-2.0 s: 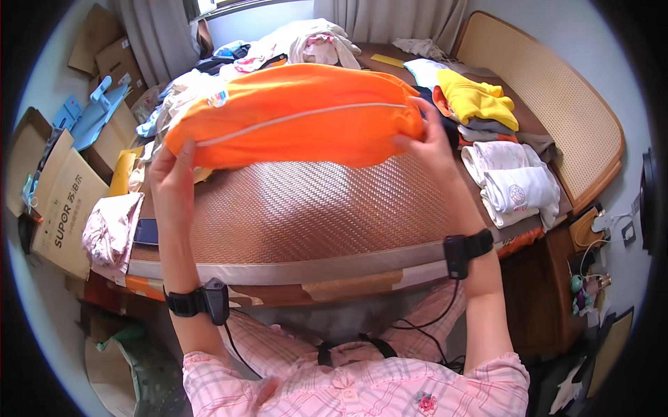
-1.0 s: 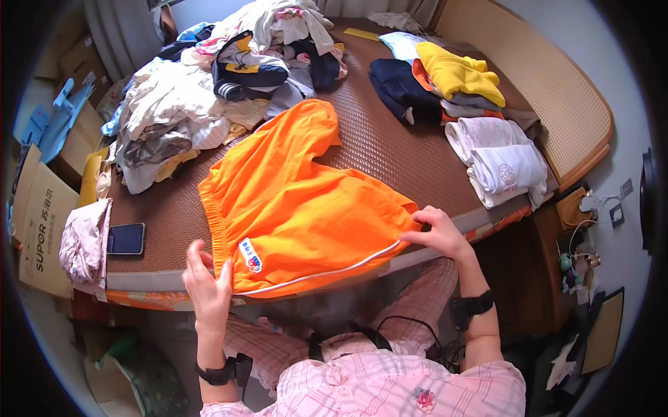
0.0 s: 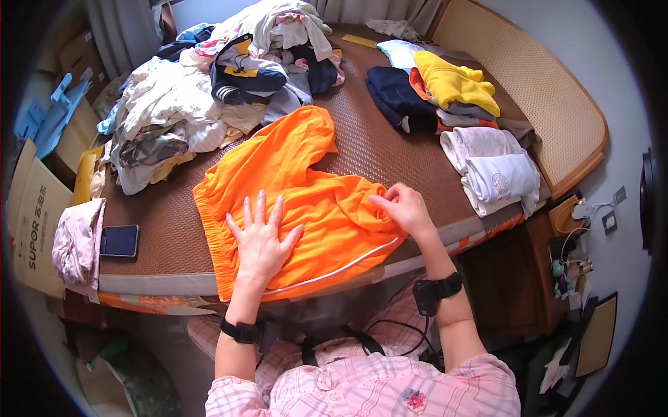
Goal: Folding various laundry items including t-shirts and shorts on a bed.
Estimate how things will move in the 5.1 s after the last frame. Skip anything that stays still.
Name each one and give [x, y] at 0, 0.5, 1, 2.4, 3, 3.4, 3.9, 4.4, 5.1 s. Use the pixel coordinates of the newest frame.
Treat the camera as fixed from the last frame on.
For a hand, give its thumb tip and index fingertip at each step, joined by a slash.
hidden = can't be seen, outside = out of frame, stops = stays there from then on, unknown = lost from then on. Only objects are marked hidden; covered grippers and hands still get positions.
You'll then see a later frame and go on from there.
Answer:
orange shorts: [297, 206] [295, 205] [293, 208] [295, 234] [301, 230] [309, 229] [309, 235] [318, 231] [323, 231]
left hand: [298, 226]/[278, 195] [301, 226]/[280, 195] [274, 218]/[255, 194] [196, 199]/[196, 202] [207, 228]/[210, 226] [208, 263]/[207, 247] [211, 269]/[201, 254] [315, 218]/[315, 212] [319, 222]/[317, 207]
right hand: [373, 197]/[388, 192] [398, 154]/[397, 158] [326, 234]/[333, 195] [385, 250]/[387, 228] [385, 208]/[383, 215] [422, 199]/[413, 193] [385, 202]/[395, 218] [369, 212]/[367, 217] [378, 231]/[367, 212]

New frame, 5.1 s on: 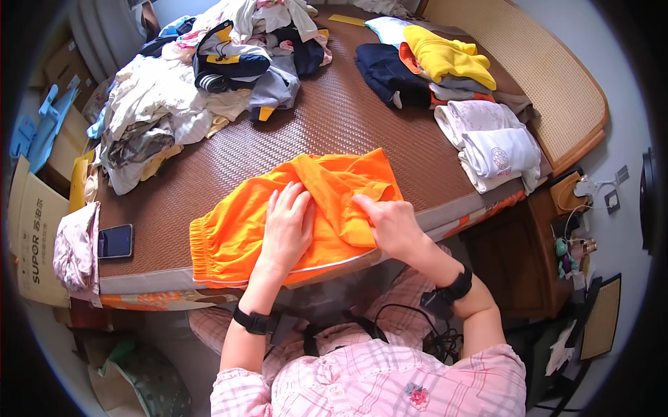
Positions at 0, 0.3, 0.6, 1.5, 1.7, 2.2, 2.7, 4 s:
orange shorts: [316, 216] [319, 209] [323, 207] [293, 213] [291, 208] [284, 237] [321, 236] [310, 211]
left hand: [312, 206]/[308, 191] [313, 206]/[308, 187] [321, 210]/[310, 184] [219, 282]/[220, 266] [217, 276]/[215, 262] [145, 270]/[117, 247] [184, 215]/[172, 193] [290, 215]/[278, 192]
right hand: [373, 213]/[361, 193] [392, 139]/[383, 140] [369, 231]/[363, 206] [402, 228]/[398, 217] [408, 212]/[404, 202] [460, 186]/[457, 173] [438, 146]/[436, 137] [392, 176]/[392, 166]

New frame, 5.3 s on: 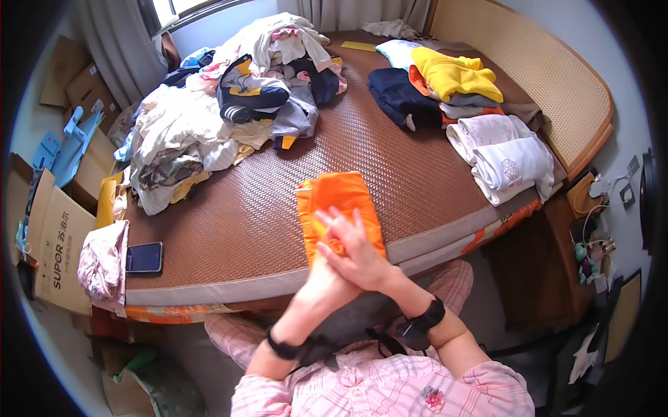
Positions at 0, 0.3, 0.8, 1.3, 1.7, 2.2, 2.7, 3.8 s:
orange shorts: [339, 208] [358, 213] [371, 210] [492, 87] [492, 121] [485, 122] [477, 121] [489, 124]
gray, navy and yellow jacket: [265, 100] [265, 100] [265, 100] [265, 100] [265, 100] [265, 100] [265, 100] [270, 115]
left hand: [359, 269]/[355, 239] [332, 225]/[330, 195] [356, 231]/[325, 180] [340, 210]/[326, 180] [339, 208]/[331, 183] [343, 208]/[342, 188] [295, 224]/[280, 203] [248, 205]/[244, 197]
right hand: [330, 235]/[331, 207] [306, 275]/[306, 243] [372, 214]/[367, 202] [504, 95]/[493, 87] [494, 123]/[494, 128] [472, 132]/[486, 113] [457, 129]/[468, 127] [332, 170]/[334, 165]

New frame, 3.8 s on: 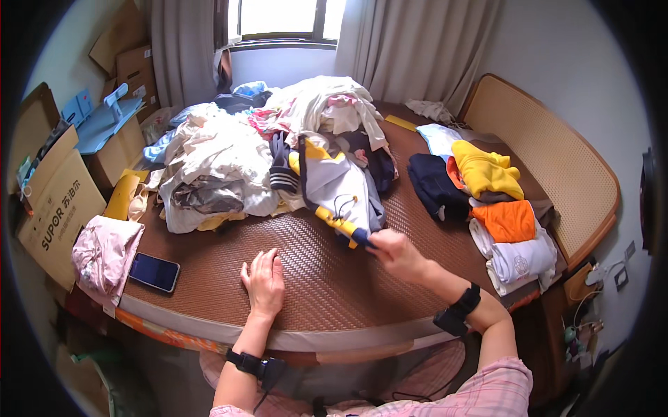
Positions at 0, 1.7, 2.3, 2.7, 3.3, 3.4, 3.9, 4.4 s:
white printed long-sleeve shirt: [350, 104] [353, 182] [390, 332] [411, 339] [387, 331] [389, 327] [413, 329] [387, 308]
gray, navy and yellow jacket: [332, 186] [303, 203] stops
left hand: [278, 259]/[274, 249] [285, 267]/[280, 257] [323, 307]/[325, 275] [304, 296]/[309, 291] [309, 285]/[308, 273] [311, 283]/[309, 272] [309, 272]/[310, 269] [296, 264]/[280, 248]
right hand: [370, 248]/[373, 244] [368, 317]/[383, 329] [425, 337]/[430, 292] [490, 298]/[484, 287] [377, 349]/[391, 346] [375, 348]/[387, 344] [464, 217]/[446, 217] [416, 267]/[416, 254]

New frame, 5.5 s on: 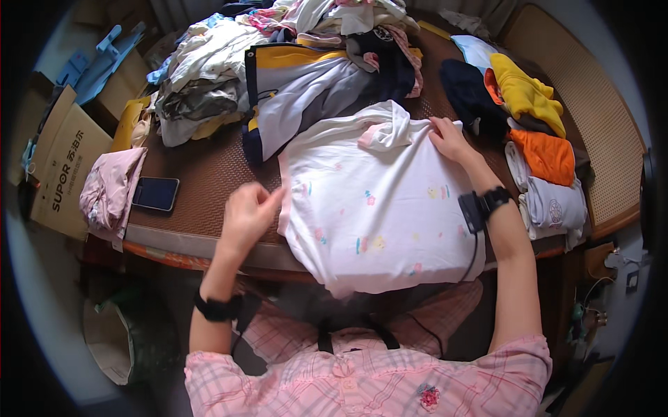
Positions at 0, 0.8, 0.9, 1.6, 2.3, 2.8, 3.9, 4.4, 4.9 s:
white printed long-sleeve shirt: [376, 203] [380, 201] [388, 199] [382, 199] [366, 200] [374, 200] [385, 207] [379, 206] [382, 201]
left hand: [284, 195]/[267, 203] [348, 204]/[348, 185] [356, 203]/[351, 180] [350, 203]/[348, 177] [337, 200]/[320, 173] unknown
right hand: [430, 132]/[431, 117] [365, 230]/[370, 200] [394, 235]/[406, 201] [399, 156]/[404, 134] [308, 164]/[306, 145] [411, 174]/[416, 149] [473, 184]/[480, 186] [383, 200]/[396, 172] [327, 205]/[327, 174]

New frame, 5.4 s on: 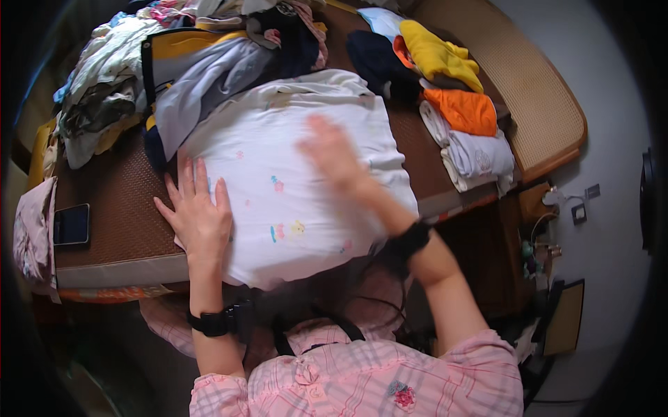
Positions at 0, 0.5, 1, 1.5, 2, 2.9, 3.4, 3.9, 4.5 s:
white printed long-sleeve shirt: [292, 182] [297, 189] [289, 183] [295, 185] [307, 194] [304, 163] [299, 165] [294, 163] [304, 174]
left hand: [214, 184]/[194, 163] [197, 187]/[188, 175] [234, 279]/[239, 281] [257, 288]/[249, 268] [199, 328]/[213, 313] [209, 217]/[204, 220] [204, 227]/[199, 238] [209, 224]/[196, 228] [272, 194]/[273, 180]
right hand: [297, 153]/[306, 133] [430, 196]/[428, 186] [403, 225]/[396, 223] [398, 235]/[395, 224] [429, 233]/[423, 220] [415, 163]/[410, 166] [400, 171]/[405, 172] [239, 239]/[244, 219] [366, 40]/[367, 33]

